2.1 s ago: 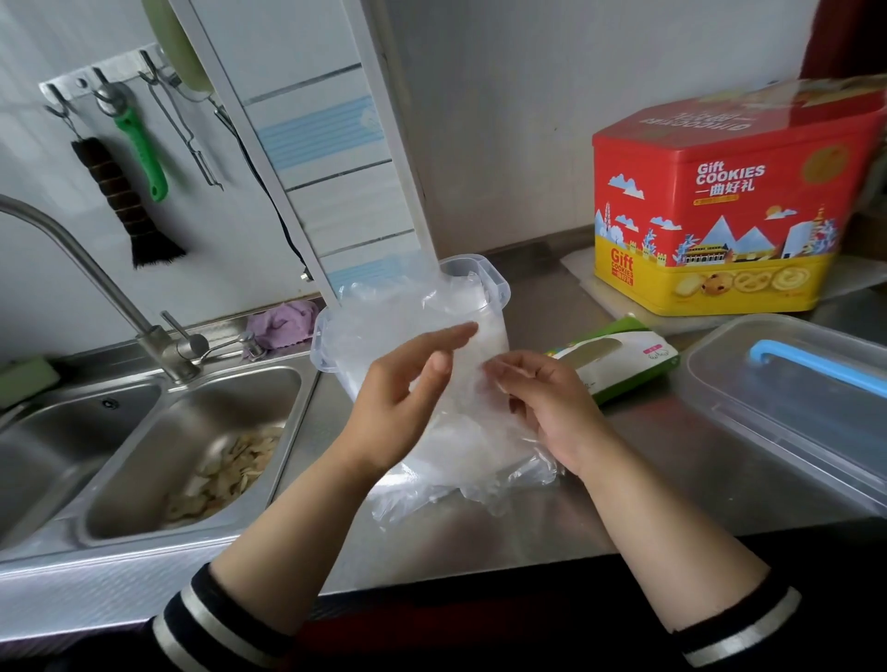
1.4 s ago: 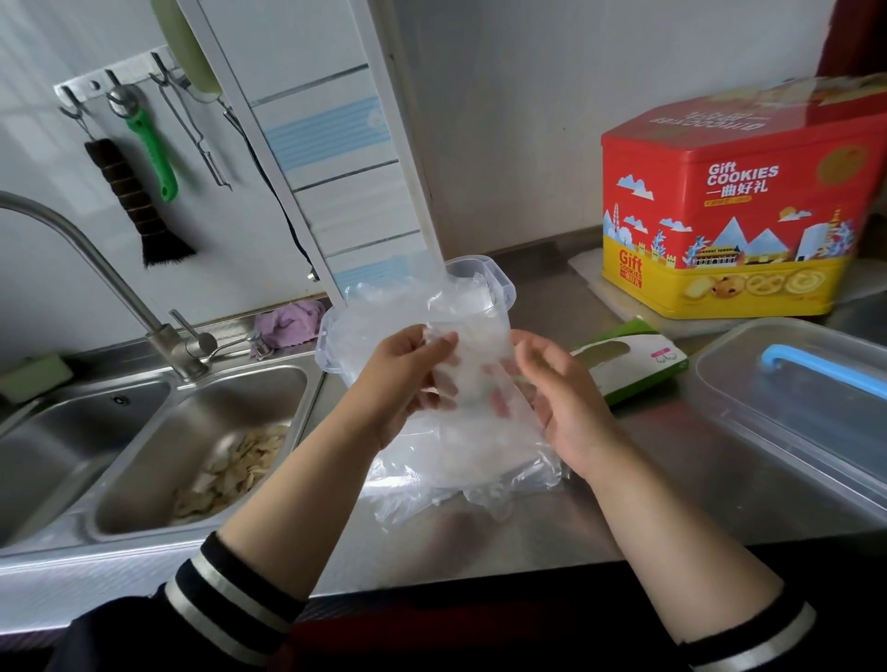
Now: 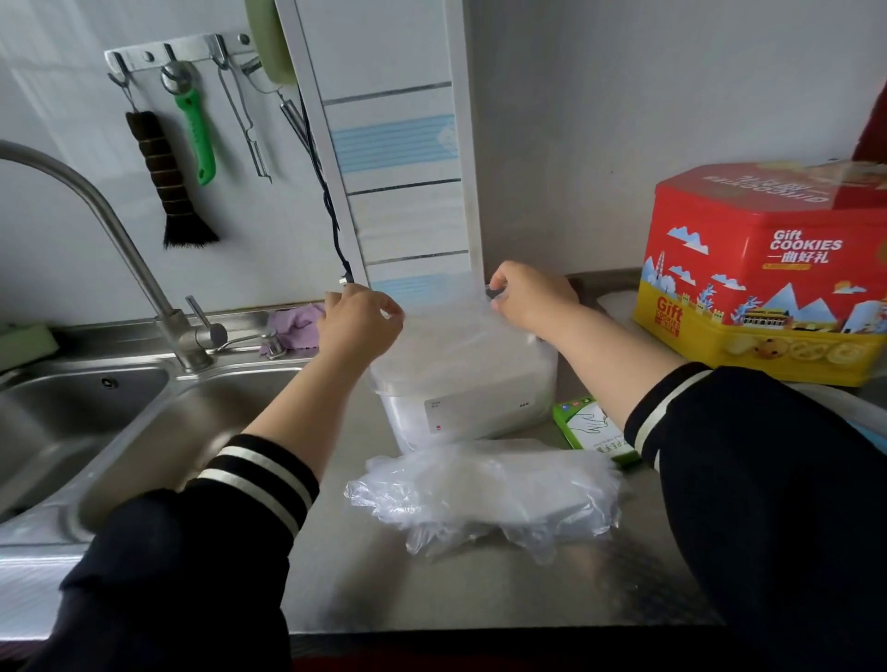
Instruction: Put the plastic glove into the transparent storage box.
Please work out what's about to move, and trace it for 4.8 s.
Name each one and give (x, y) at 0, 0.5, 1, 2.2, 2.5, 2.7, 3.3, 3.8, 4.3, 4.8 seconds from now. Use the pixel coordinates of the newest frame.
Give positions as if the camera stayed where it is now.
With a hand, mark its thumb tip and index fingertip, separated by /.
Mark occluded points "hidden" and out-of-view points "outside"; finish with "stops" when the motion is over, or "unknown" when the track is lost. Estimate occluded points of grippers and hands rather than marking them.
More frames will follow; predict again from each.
clear plastic glove: hidden hidden (511, 491) (486, 427) (460, 337) (452, 336) (445, 335) (445, 335) hidden hidden
clear plastic glove: hidden hidden hidden hidden hidden hidden hidden hidden (494, 459) (532, 407)
left hand: (396, 311)/(399, 311) (363, 316)/(390, 292) (497, 467)/(498, 436) (513, 377)/(511, 299) (419, 307)/(406, 267) (417, 311)/(408, 282) (382, 302)/(394, 266) (453, 368)/(450, 353) (490, 391)/(488, 372) (489, 333)/(543, 393)
right hand: (501, 294)/(496, 290) (515, 269)/(514, 260) (523, 484)/(525, 468) (502, 358)/(498, 352) (496, 275)/(504, 299) (495, 290)/(512, 307) (546, 294)/(531, 274) (494, 382)/(503, 378) (507, 424)/(500, 422) (555, 334)/(536, 330)

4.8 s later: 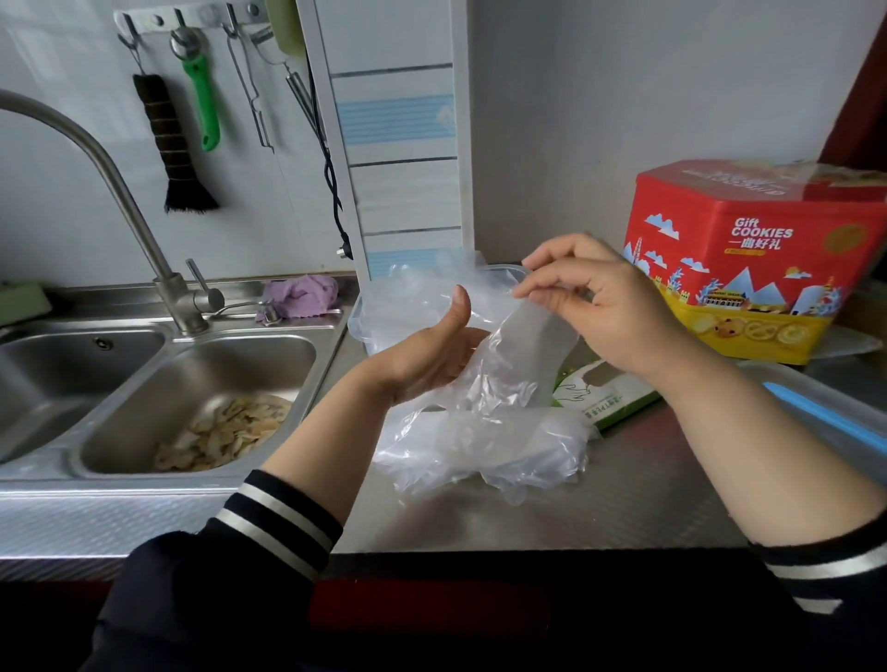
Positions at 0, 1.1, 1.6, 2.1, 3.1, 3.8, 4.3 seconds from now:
clear plastic glove: (510, 358) (443, 328) (442, 321) hidden hidden hidden hidden
clear plastic glove: hidden hidden hidden (406, 400) (433, 303) (448, 308) (448, 308)
left hand: (475, 293)/(521, 352) (391, 285)/(419, 283) (403, 293)/(407, 291) (447, 418)/(418, 365) (391, 261)/(383, 250) (438, 292)/(445, 293) (480, 367)/(469, 379)
right hand: (533, 294)/(516, 289) (495, 299)/(504, 312) (487, 286)/(478, 278) (426, 387)/(428, 390) (497, 267)/(502, 256) (518, 287)/(516, 268) (498, 448)/(501, 432)

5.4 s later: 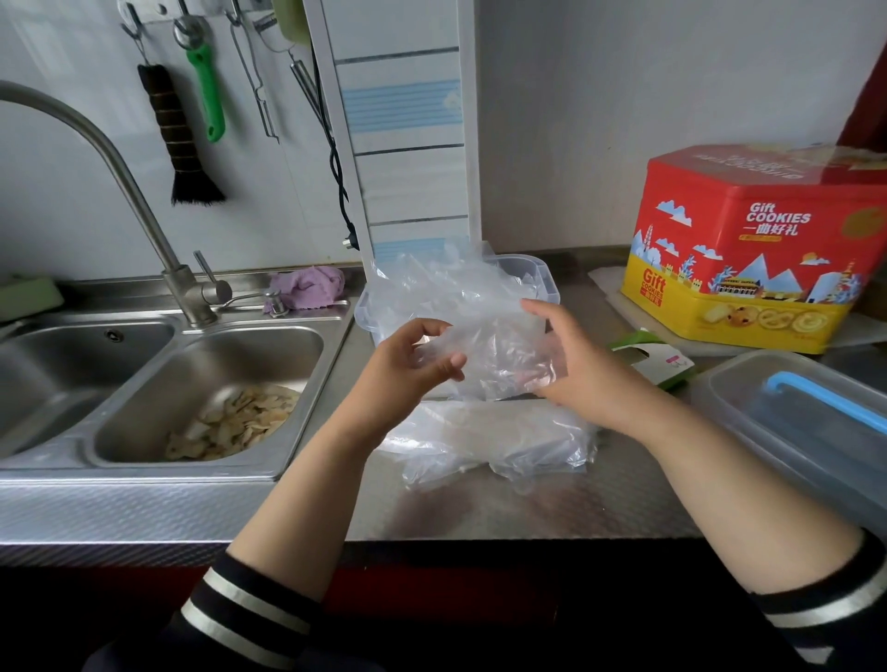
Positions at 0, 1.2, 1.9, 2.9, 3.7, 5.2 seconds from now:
clear plastic glove: (492, 353) (455, 297) (458, 305) (448, 296) hidden hidden
left hand: (465, 354)/(455, 337) (416, 254)/(424, 244) (428, 327)/(448, 305) (481, 323)/(470, 334) (509, 420)/(492, 401) (451, 368)/(450, 385)
right hand: (520, 388)/(510, 302) (513, 249)/(481, 234) (482, 329)/(485, 311) (496, 354)/(491, 345) (525, 400)/(524, 405) (531, 360)/(533, 330)

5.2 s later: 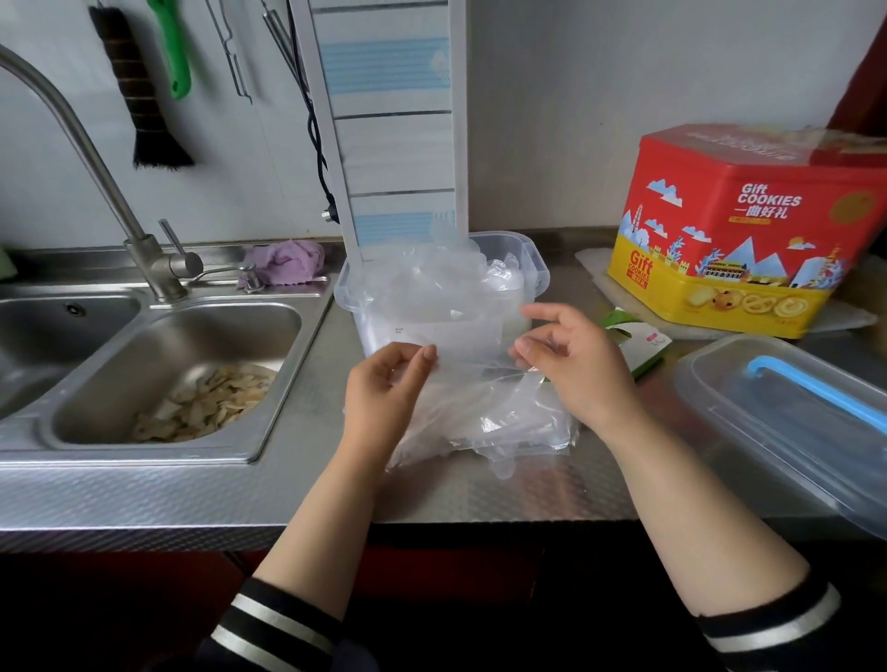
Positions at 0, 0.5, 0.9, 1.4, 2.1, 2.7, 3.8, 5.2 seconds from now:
clear plastic glove: (471, 395) (442, 290) (434, 283) (427, 289) (427, 289) hidden hidden hidden
clear plastic glove: hidden hidden hidden hidden (486, 412) (473, 344) (439, 285) (432, 279)
left hand: (434, 349)/(433, 366) (357, 262)/(370, 249) (359, 232)/(387, 231) (310, 259)/(335, 249) (485, 415)/(473, 396) (460, 320)/(457, 333) (402, 236)/(395, 233) (471, 408)/(469, 390)
right hand: (517, 341)/(519, 310) (522, 232)/(517, 229) (510, 238)/(481, 247) (513, 244)/(494, 260) (491, 420)/(496, 403) (498, 307)/(490, 319) (482, 251)/(488, 235) (490, 372)/(496, 379)

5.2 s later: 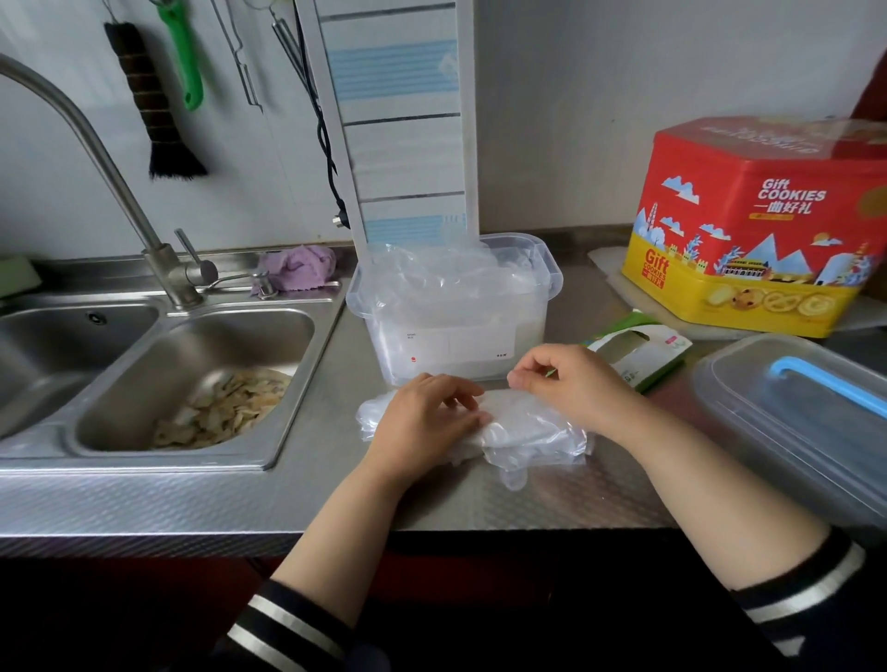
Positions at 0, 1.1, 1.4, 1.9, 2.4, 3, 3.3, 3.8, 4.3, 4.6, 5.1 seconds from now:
clear plastic glove: (502, 412) (475, 342) (467, 307) (443, 271) (456, 283) (456, 283) hidden hidden hidden hidden hidden
clear plastic glove: hidden hidden hidden hidden hidden (501, 418) (505, 415) (492, 347) (470, 283) (452, 267) (451, 280)
left hand: (485, 414)/(483, 396) (444, 298)/(443, 295) (420, 258)/(423, 264) (395, 210)/(394, 217) (445, 258)/(438, 300) (492, 384)/(491, 395) (507, 421)/(493, 391) (467, 307)/(464, 324) (429, 213)/(416, 227) (404, 230)/(404, 226) (408, 259)/(408, 242)
right hand: (504, 378)/(510, 384) (495, 374)/(495, 280) (516, 255)/(509, 276) (496, 224)/(507, 237) (507, 258)/(518, 227) (501, 430)/(505, 410) (503, 388)/(513, 402) (488, 398)/(509, 292) (527, 230)/(512, 232) (501, 223)/(494, 199) (523, 257)/(516, 223)

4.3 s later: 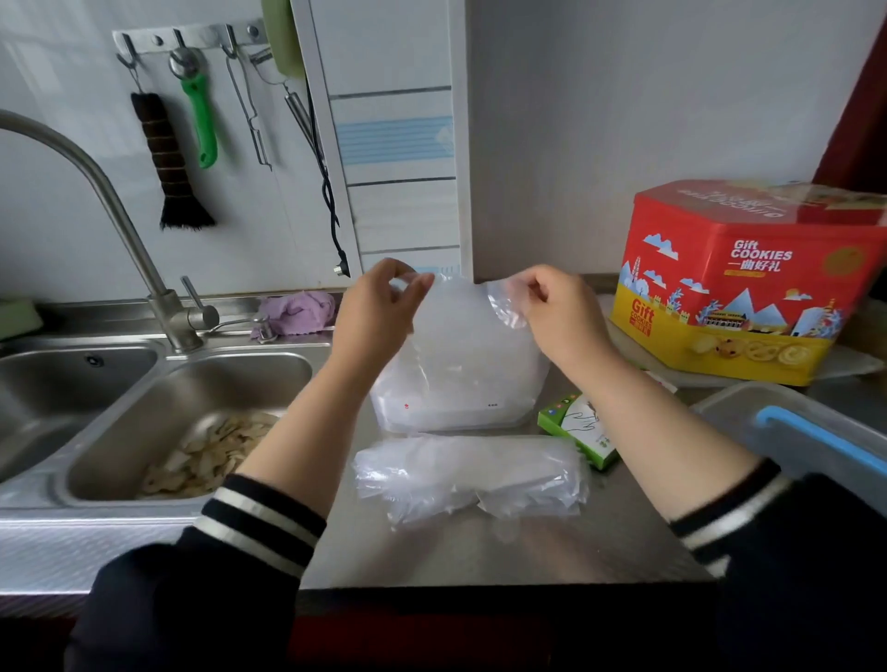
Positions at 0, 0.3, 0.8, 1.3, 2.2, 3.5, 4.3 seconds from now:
clear plastic glove: (464, 339) (447, 320) (447, 332) (447, 332) hidden hidden hidden
clear plastic glove: hidden hidden hidden (482, 467) (488, 466) (451, 326) (459, 335)
left hand: (426, 270)/(413, 283) (402, 282)/(402, 279) (405, 310)/(406, 293) (464, 422)/(475, 418) (488, 434)/(476, 426) (401, 256)/(406, 263) (450, 288)/(447, 287)
right hand: (518, 286)/(503, 288) (494, 276)/(487, 254) (515, 308)/(507, 275) (492, 488)/(496, 456) (492, 430)/(508, 437) (494, 279)/(496, 264) (479, 309)/(485, 275)

